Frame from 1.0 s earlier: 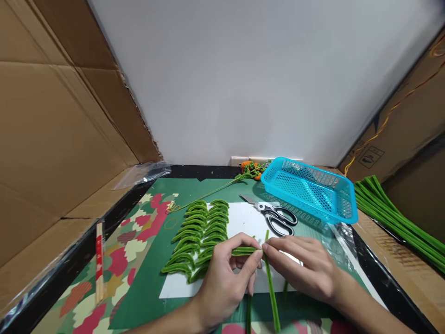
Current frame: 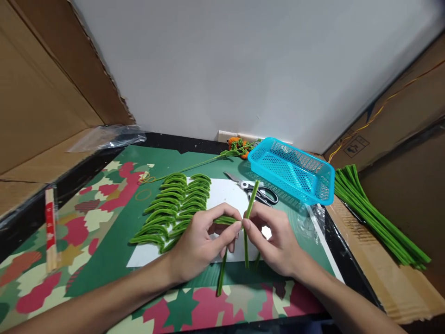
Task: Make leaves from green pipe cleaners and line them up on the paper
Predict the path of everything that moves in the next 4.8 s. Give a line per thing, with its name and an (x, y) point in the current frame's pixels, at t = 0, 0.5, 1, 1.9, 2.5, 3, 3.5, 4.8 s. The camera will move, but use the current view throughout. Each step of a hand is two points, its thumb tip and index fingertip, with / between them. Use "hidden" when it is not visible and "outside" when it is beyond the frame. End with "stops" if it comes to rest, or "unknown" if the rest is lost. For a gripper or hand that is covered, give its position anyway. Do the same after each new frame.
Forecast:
green pipe cleaner leaf: (239, 221) (244, 219) (252, 217) (243, 213) (228, 220) (243, 225) stops
left hand: (245, 223)/(243, 225) (236, 213)/(232, 223) (226, 214)/(227, 221) (222, 213)/(221, 225) (231, 217)/(226, 228) (241, 230)/(240, 246) (242, 231)/(229, 253) (242, 234)/(232, 256)
right hand: (245, 222)/(248, 233) (248, 223)/(252, 236) (254, 210)/(256, 228) (244, 224)/(247, 226) (229, 236)/(231, 243) (238, 242)/(248, 241) (236, 239)/(245, 242) (242, 225)/(246, 225)

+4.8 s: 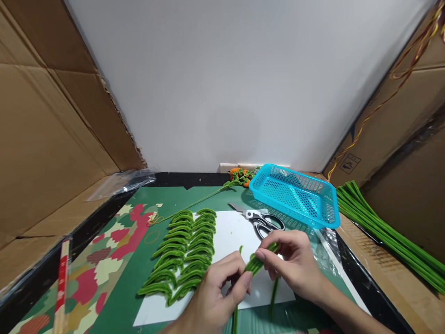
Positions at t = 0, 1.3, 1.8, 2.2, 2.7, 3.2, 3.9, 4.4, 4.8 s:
green pipe cleaner leaf: (255, 263) (237, 256) (241, 258) (244, 265) (243, 265) (245, 270) (243, 269) stops
left hand: (255, 272)/(248, 299) (237, 258)/(242, 254) (245, 258)/(243, 263) (246, 263)/(249, 275) (245, 260)/(247, 277) (245, 266)/(252, 276) (245, 260)/(240, 282) (249, 262)/(240, 282) (252, 264)/(243, 283)
right hand: (254, 261)/(258, 260) (252, 254)/(250, 249) (250, 252)/(252, 247) (249, 259)/(241, 259) (251, 262)/(240, 259) (251, 263)/(241, 259) (253, 263)/(245, 247) (252, 258)/(249, 265) (256, 256)/(254, 263)

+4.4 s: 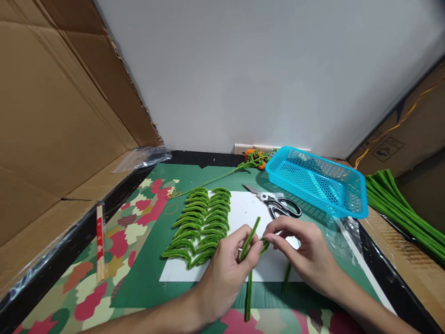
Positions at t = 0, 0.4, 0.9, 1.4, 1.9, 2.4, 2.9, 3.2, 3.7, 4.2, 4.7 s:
left hand: (263, 239)/(253, 256) (266, 242)/(256, 257) (267, 244)/(258, 258) (268, 247)/(262, 255) (268, 245)/(262, 256) (269, 247)/(265, 254) (268, 242)/(258, 248) (269, 247)/(258, 255) (266, 238)/(258, 245) (267, 244)/(257, 250) (273, 247)/(262, 256)
right hand: (267, 236)/(263, 242) (271, 234)/(268, 241) (271, 239)/(267, 244) (268, 242)/(264, 242) (268, 242)/(268, 249) (266, 235)/(269, 248) (276, 246)/(265, 248) (277, 255)/(266, 259) (273, 246)/(264, 251) (263, 238)/(264, 254) (278, 227)/(265, 220)

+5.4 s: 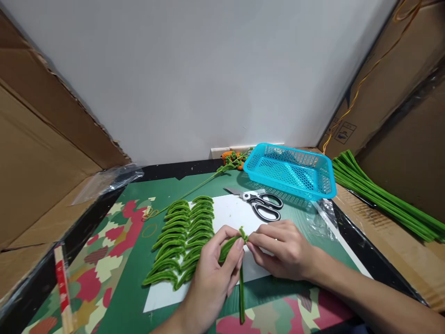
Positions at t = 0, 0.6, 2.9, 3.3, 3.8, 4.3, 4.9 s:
green pipe cleaner leaf: (230, 246) (232, 249) (233, 257) (229, 248) (228, 249) (228, 251) (233, 253)
left hand: (246, 239)/(242, 248) (251, 247)/(246, 253) (247, 250)/(246, 263) (243, 236)/(241, 255) (244, 239)/(242, 255) (245, 240)/(239, 258) (248, 245)/(244, 260)
right hand: (252, 244)/(251, 249) (254, 252)/(255, 262) (247, 245)/(250, 247) (253, 247)/(252, 245) (253, 244)/(251, 250) (250, 251)/(244, 239) (256, 252)/(250, 252)

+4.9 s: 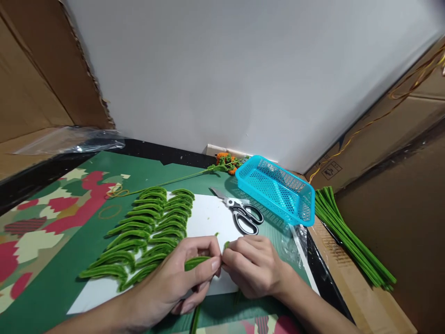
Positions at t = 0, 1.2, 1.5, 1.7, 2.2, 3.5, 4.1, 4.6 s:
green pipe cleaner leaf: (204, 262) (203, 251) (200, 255) (203, 259) (216, 254) (219, 258) (221, 255) (213, 255)
left hand: (223, 257)/(213, 272) (223, 251)/(212, 260) (222, 252)/(212, 266) (218, 254)/(213, 269) (213, 257)/(212, 274) (216, 264)/(219, 276) (230, 249)/(217, 266) (215, 260)/(214, 277)
right hand: (229, 265)/(221, 265) (223, 244)/(226, 260) (221, 247)/(228, 266) (223, 237)/(228, 266) (227, 248)/(238, 266) (225, 246)/(236, 269) (237, 253)/(227, 258) (225, 249)/(230, 267)

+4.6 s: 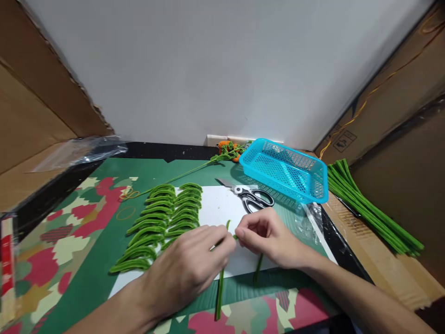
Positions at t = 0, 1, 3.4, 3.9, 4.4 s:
green pipe cleaner leaf: (224, 242) (219, 242) (234, 239) (233, 242) (233, 236)
left hand: (227, 247)/(228, 262) (227, 243)/(230, 247) unknown
right hand: (234, 236)/(243, 251) (234, 235)/(237, 250) (233, 232)/(233, 242) (229, 241)/(219, 229) (225, 245)/(220, 228)

